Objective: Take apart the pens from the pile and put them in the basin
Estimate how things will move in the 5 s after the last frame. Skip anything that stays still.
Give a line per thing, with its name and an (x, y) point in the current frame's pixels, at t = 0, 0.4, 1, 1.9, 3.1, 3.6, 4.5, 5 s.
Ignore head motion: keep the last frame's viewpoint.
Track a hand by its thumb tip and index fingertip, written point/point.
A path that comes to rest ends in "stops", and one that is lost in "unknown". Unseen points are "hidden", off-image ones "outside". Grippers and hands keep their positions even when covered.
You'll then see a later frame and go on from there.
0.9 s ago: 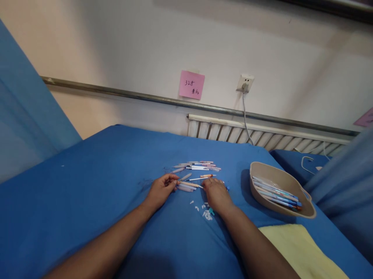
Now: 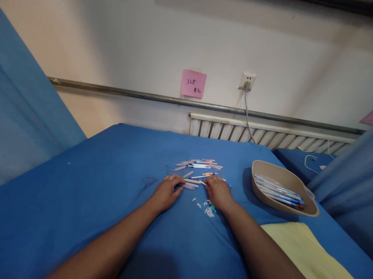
thin white pen refill: (202, 183) (208, 176) (206, 178) (204, 183) (208, 189) stops
thin white pen refill: hidden hidden hidden hidden (196, 165) (199, 162) (208, 183) (207, 185)
left hand: (183, 189)/(187, 186) (182, 193)/(186, 187) (184, 193)/(187, 191) (188, 185)/(187, 188) (187, 187)/(186, 188) (188, 186)/(187, 186) (184, 179)/(184, 179) (187, 181)/(186, 180)
right hand: (209, 185)/(206, 185) (212, 180)/(208, 178) (211, 181)/(208, 181) (209, 183)/(207, 185) (203, 167)/(202, 167) (207, 167)/(206, 167) (215, 186)/(213, 187) (214, 187)/(212, 188)

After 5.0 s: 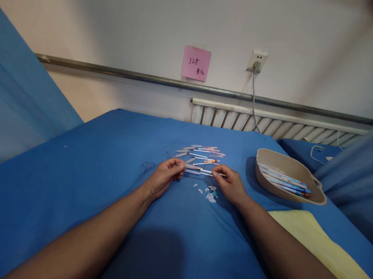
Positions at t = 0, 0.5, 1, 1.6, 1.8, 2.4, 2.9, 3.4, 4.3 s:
pale pink pen barrel: (192, 167) (192, 167) (193, 167) (193, 167) (193, 168) (196, 176) (201, 182) (200, 172) (200, 171)
thin white pen refill: (207, 171) (210, 169) (209, 170) (210, 170) (209, 170) (204, 177) (212, 180) hidden hidden
left hand: (186, 166)/(185, 165) (184, 164)/(183, 164) (185, 165)/(185, 165) (185, 166)/(185, 167) (185, 166)/(185, 167) (196, 179)/(193, 176) (199, 186)/(197, 185) (197, 179)/(198, 179) (197, 177)/(197, 176)
right hand: (215, 173)/(213, 174) (217, 172)/(215, 173) (216, 172)/(214, 174) (216, 172)/(214, 173) (216, 172)/(214, 174) (208, 177)/(204, 175) (222, 170)/(206, 167) (233, 159)/(230, 161) (225, 178)/(223, 178)

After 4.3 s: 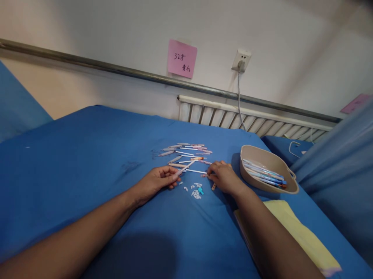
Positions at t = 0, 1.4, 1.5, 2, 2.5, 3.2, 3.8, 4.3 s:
pale pink pen barrel: (184, 170) (181, 178) (182, 177) (177, 178) (177, 178) (179, 178) (183, 179) (183, 179)
pink patterned pen cap: (210, 176) (197, 176) (198, 175) (198, 176) (196, 176) (196, 177) (196, 177) (193, 178)
right hand: (210, 176)/(208, 176) (196, 177)/(192, 176) (196, 178)/(192, 176) stops

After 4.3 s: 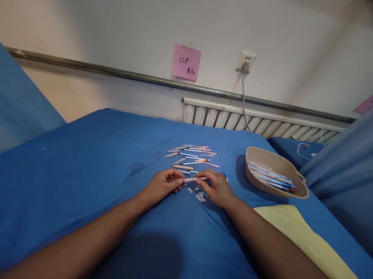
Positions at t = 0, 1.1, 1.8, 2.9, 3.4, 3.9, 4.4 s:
pale pink pen barrel: (188, 181) (259, 167) hidden hidden hidden hidden hidden
thin white pen refill: (195, 172) (195, 172) (195, 172) (191, 173) (194, 158) (192, 169) (189, 175)
pink patterned pen cap: (198, 179) (271, 170) hidden hidden hidden hidden hidden
orange patterned pen cap: hidden (222, 188) (209, 177) hidden (204, 182) stops
left hand: (186, 180)/(184, 179) (186, 180)/(187, 176) (179, 174)/(180, 171) (178, 176)/(181, 175) (179, 179)/(182, 176) (175, 172)/(176, 171) (178, 176)/(179, 176)
right hand: (198, 181)/(195, 178) (270, 171)/(271, 169) (215, 177)/(214, 176) (198, 174)/(195, 173) (202, 165)/(198, 161) (200, 170)/(197, 173) (196, 172)/(196, 176)

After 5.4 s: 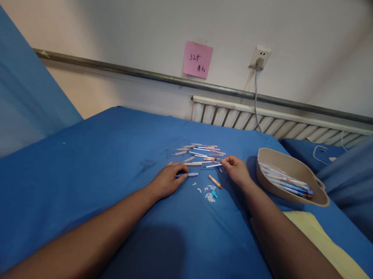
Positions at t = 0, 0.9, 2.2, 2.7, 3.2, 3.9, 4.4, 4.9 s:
thin white pen refill: (214, 166) (207, 166) (200, 166) (201, 165) (197, 175) (204, 167) (206, 168) (204, 171)
left hand: (187, 176)/(190, 173) (191, 180)/(195, 170) (191, 179)/(195, 172) (186, 166)/(187, 162) (191, 173)/(192, 175) (188, 177)/(190, 174) (187, 170)/(188, 168) (188, 171)/(189, 170)
right hand: (220, 160)/(222, 165) (214, 160)/(216, 166) (208, 167)/(208, 167) (209, 166)/(210, 167) (201, 178)/(198, 179) (208, 169)/(205, 171) (211, 169)/(208, 171) (209, 171)/(207, 174)

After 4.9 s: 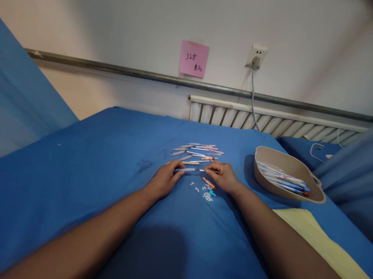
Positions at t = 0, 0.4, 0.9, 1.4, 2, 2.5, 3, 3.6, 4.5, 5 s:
pale blue pen barrel: (186, 170) (189, 176) (198, 172) (193, 164) (195, 169) (194, 171) (192, 173) (189, 172) (191, 173) (191, 175)
orange patterned pen cap: (209, 184) (209, 184) (209, 184) (208, 179) (215, 166) (213, 168) (206, 171) stops
left hand: (185, 171)/(186, 170) (191, 178)/(194, 176) (192, 176)/(194, 175) (188, 170)/(190, 171) (189, 173)/(190, 172) (189, 173)/(190, 172) (190, 175)/(191, 175) (190, 172)/(188, 171) (191, 172)/(191, 169) (193, 177)/(194, 174)
right hand: (207, 171)/(204, 174) (200, 171)/(196, 170) (233, 147)/(213, 150) (208, 179)/(207, 179) (212, 166)/(209, 166) (211, 169)/(207, 169) (202, 173)/(198, 172) (201, 173)/(199, 171) (200, 174)/(198, 173) (198, 175)/(201, 174)

